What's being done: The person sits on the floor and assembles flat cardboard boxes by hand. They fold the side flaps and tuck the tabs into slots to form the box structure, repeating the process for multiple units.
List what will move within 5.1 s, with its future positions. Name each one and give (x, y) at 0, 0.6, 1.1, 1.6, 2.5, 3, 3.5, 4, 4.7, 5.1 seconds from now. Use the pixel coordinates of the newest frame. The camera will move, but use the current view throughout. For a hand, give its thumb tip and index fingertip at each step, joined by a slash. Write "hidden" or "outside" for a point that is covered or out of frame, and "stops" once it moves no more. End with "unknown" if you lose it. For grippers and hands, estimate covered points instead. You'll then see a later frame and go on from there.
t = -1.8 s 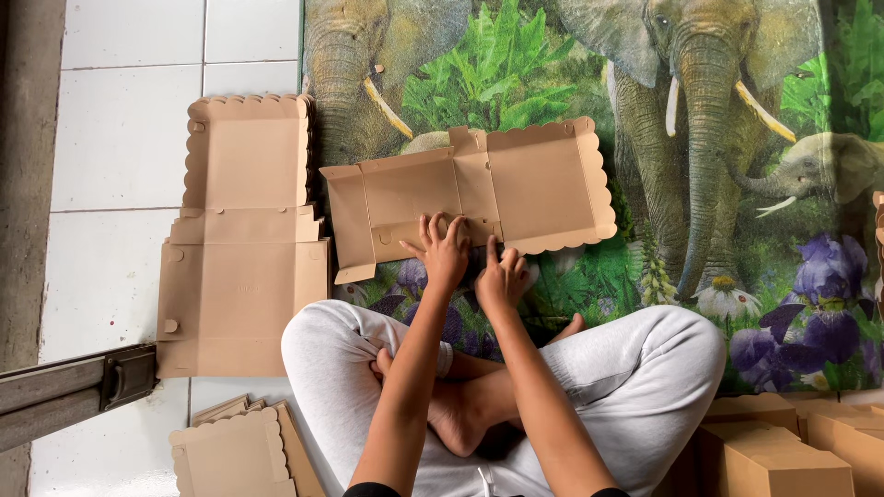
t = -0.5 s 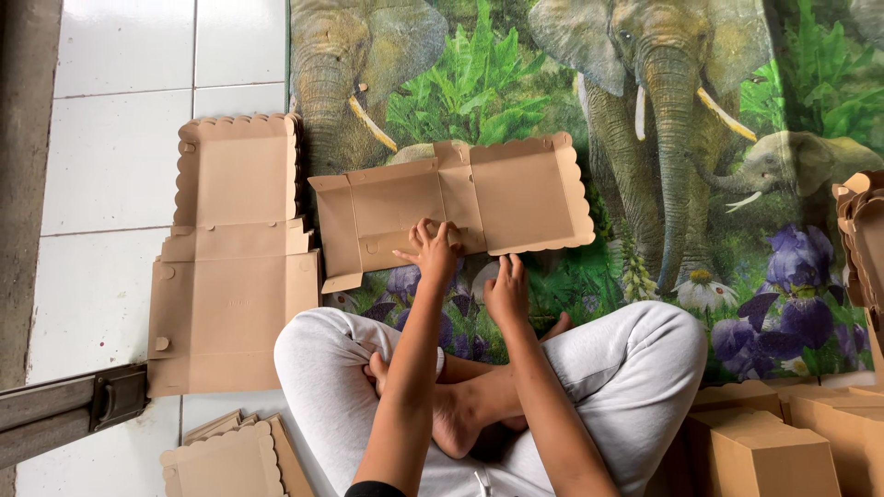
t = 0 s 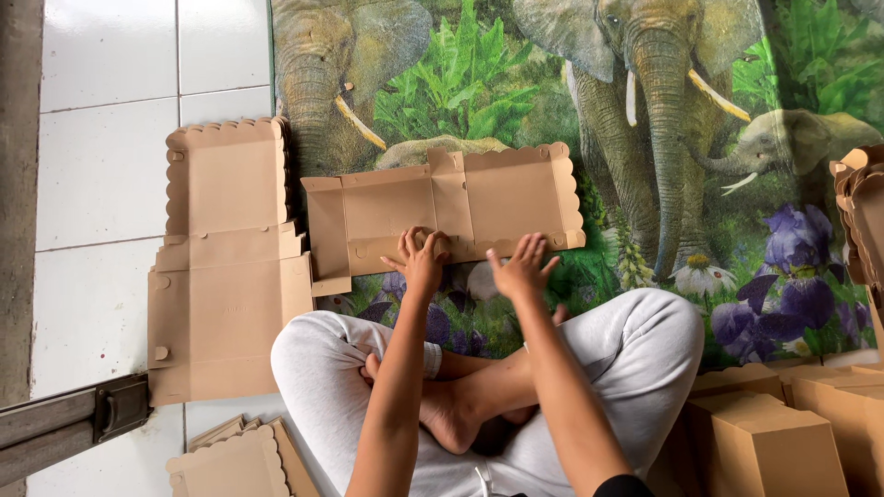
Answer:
brown cardboard box blank with scalloped edges: (447, 210) (447, 208) (450, 210) (447, 217) (421, 168) (416, 174) (429, 171) stops
left hand: (447, 257)/(441, 237) (447, 257)/(442, 236) (476, 247)/(464, 255) (481, 273)/(462, 267) (495, 267)/(488, 249) (467, 304)/(476, 265) (439, 281)/(437, 281) (435, 286)/(435, 276) (450, 273)/(424, 275) (446, 275)/(422, 268)
right hand: (491, 248)/(528, 236) (522, 241)/(553, 229) (567, 242)/(584, 227) (571, 243)/(573, 215) (467, 309)/(461, 303) (495, 289)/(483, 256) (519, 251)/(518, 254) (495, 284)/(486, 268) (469, 267)/(495, 254) (462, 272)/(493, 250)

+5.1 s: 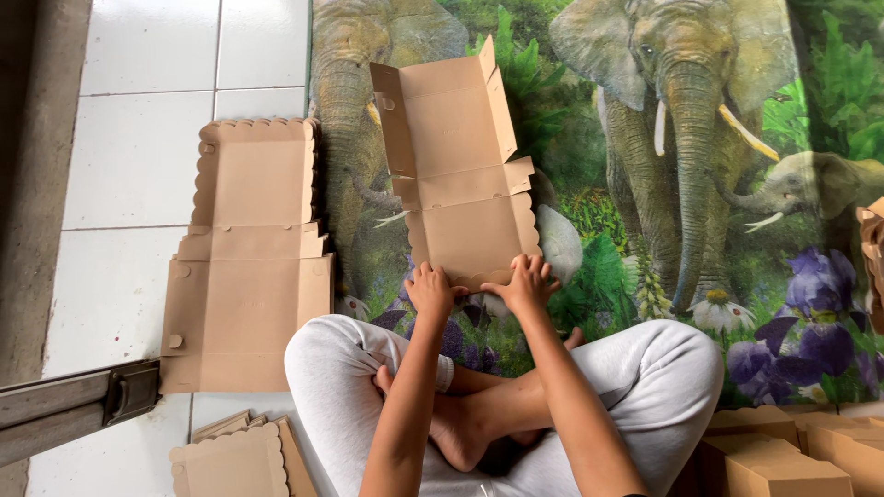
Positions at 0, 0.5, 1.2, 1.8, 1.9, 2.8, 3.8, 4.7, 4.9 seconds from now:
left hand: (465, 291)/(443, 281) (443, 298)/(432, 282) (492, 282)/(458, 269) (449, 267)/(437, 283) (448, 265)/(440, 284) (501, 284)/(502, 260) (519, 304)/(499, 265) (498, 311)/(498, 263) (498, 311)/(497, 265)
right hand: (482, 289)/(515, 270) (521, 281)/(537, 265) (499, 283)/(533, 260) (524, 262)/(545, 261) (533, 256)/(546, 263) (491, 320)/(502, 293) (503, 262)/(503, 227) (516, 333)/(508, 302) (514, 312)/(507, 283)

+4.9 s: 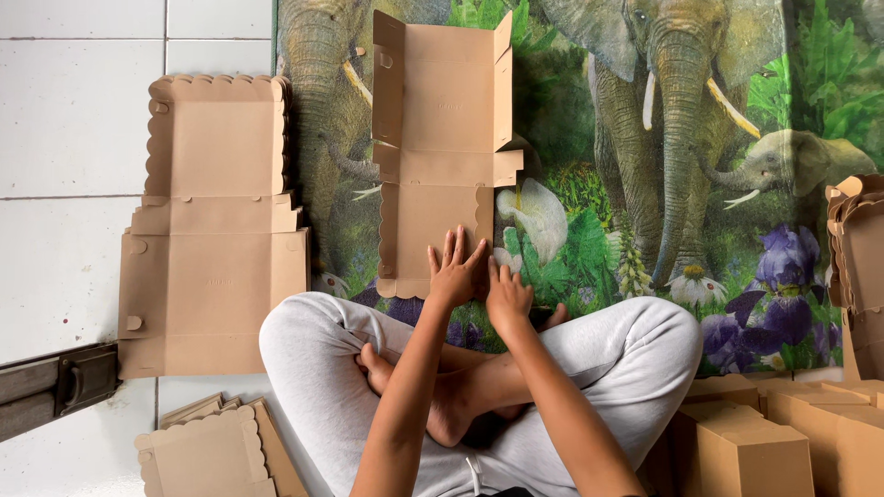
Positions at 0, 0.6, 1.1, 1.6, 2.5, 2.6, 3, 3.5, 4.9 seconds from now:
brown cardboard box blank with scalloped edges: (443, 163) (447, 157) (484, 152) (484, 151) (445, 188) (446, 188) (443, 187) (446, 187) (500, 162)
left hand: (483, 290)/(483, 242) (479, 277)/(478, 238) (453, 262)/(447, 226) (460, 270)/(452, 228) (461, 265)/(455, 235) (462, 266)/(455, 235) (461, 265)/(455, 234) (464, 271)/(453, 237) (494, 250)/(464, 250)
right hand: (499, 289)/(492, 260) (498, 208)/(491, 189) (503, 261)/(516, 225) (518, 221)/(514, 193) (484, 286)/(476, 246) (486, 277)/(476, 243) (544, 245)/(546, 215) (549, 233)/(552, 205) (475, 290)/(472, 292)

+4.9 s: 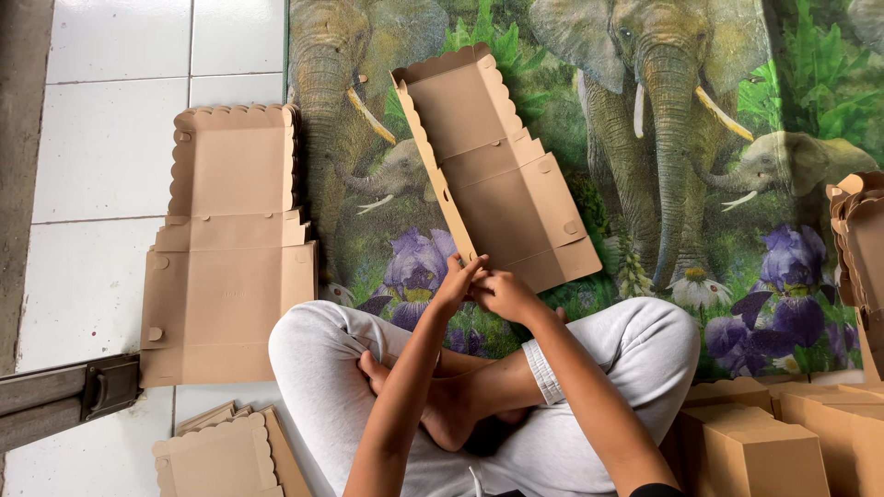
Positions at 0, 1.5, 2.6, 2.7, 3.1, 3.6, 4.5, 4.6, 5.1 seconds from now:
brown cardboard box blank with scalloped edges: (492, 168) (473, 175) (469, 167) (470, 168) (468, 165) (470, 167) (475, 168) (480, 170) (478, 175)
left hand: (489, 253)/(463, 255) (464, 289)/(468, 261) (453, 250)/(437, 228) (460, 257)/(457, 231) (422, 243)/(408, 224) (435, 248)/(424, 225) (428, 245)/(389, 237) (433, 250)/(398, 245) (496, 274)/(496, 289)
right hand: (472, 290)/(469, 293) (548, 272)/(534, 237) (466, 269)/(499, 236) (461, 284)/(465, 248) (500, 243)/(529, 223) (483, 244)/(506, 219) (463, 272)/(463, 282) (465, 268)/(466, 279) (514, 252)/(542, 245)

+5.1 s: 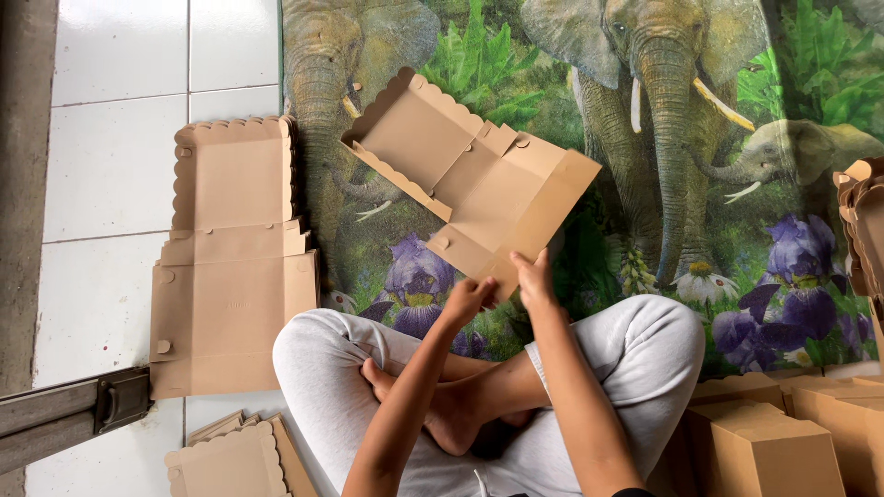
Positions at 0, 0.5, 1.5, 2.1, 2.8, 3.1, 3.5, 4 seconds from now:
brown cardboard box blank with scalloped edges: (472, 179) (482, 209) (436, 217) (425, 217) (425, 219) (427, 223) stops
left hand: (494, 278)/(495, 292) (448, 233)/(441, 206) (387, 222)/(425, 225) (421, 225)/(406, 202) (425, 240)/(401, 217) (392, 248)/(331, 228) (381, 290)/(360, 240) (402, 242)/(373, 227)
right hand: (513, 255)/(541, 246) (580, 245)/(597, 221) (416, 262)/(422, 227) (444, 219)/(467, 188) (449, 229)/(472, 201) (451, 251)/(476, 223) stops

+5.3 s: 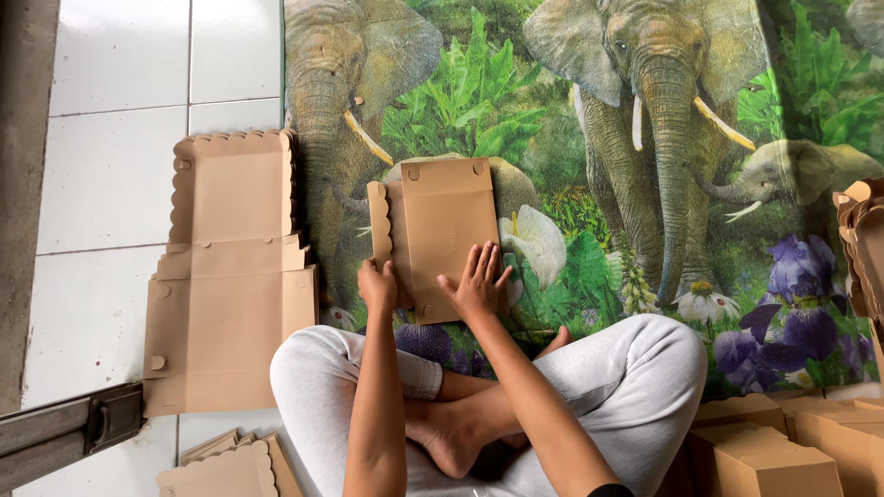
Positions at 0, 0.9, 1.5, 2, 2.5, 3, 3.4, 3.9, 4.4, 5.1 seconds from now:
brown cardboard box blank with scalloped edges: (437, 237) (455, 236) (485, 243) (479, 244) (482, 244) (483, 240) (483, 239) (482, 240) (476, 245) (451, 229)
left hand: (387, 262)/(375, 257) (409, 262)/(404, 247) (449, 263)/(443, 226) (521, 279)/(498, 250) (462, 240)/(448, 214) (452, 236)/(436, 210) (450, 234)/(431, 208) (466, 238)/(445, 211) (494, 279)/(490, 250) (393, 202)/(391, 175)
right hand: (441, 277)/(476, 245) (439, 273)/(458, 230) (529, 270)/(549, 235) (518, 275)/(536, 245) (476, 252)/(495, 227) (473, 226)/(502, 196) (466, 234)/(494, 205) (474, 215)/(501, 189) (495, 194)/(507, 172) (498, 266)/(520, 245)

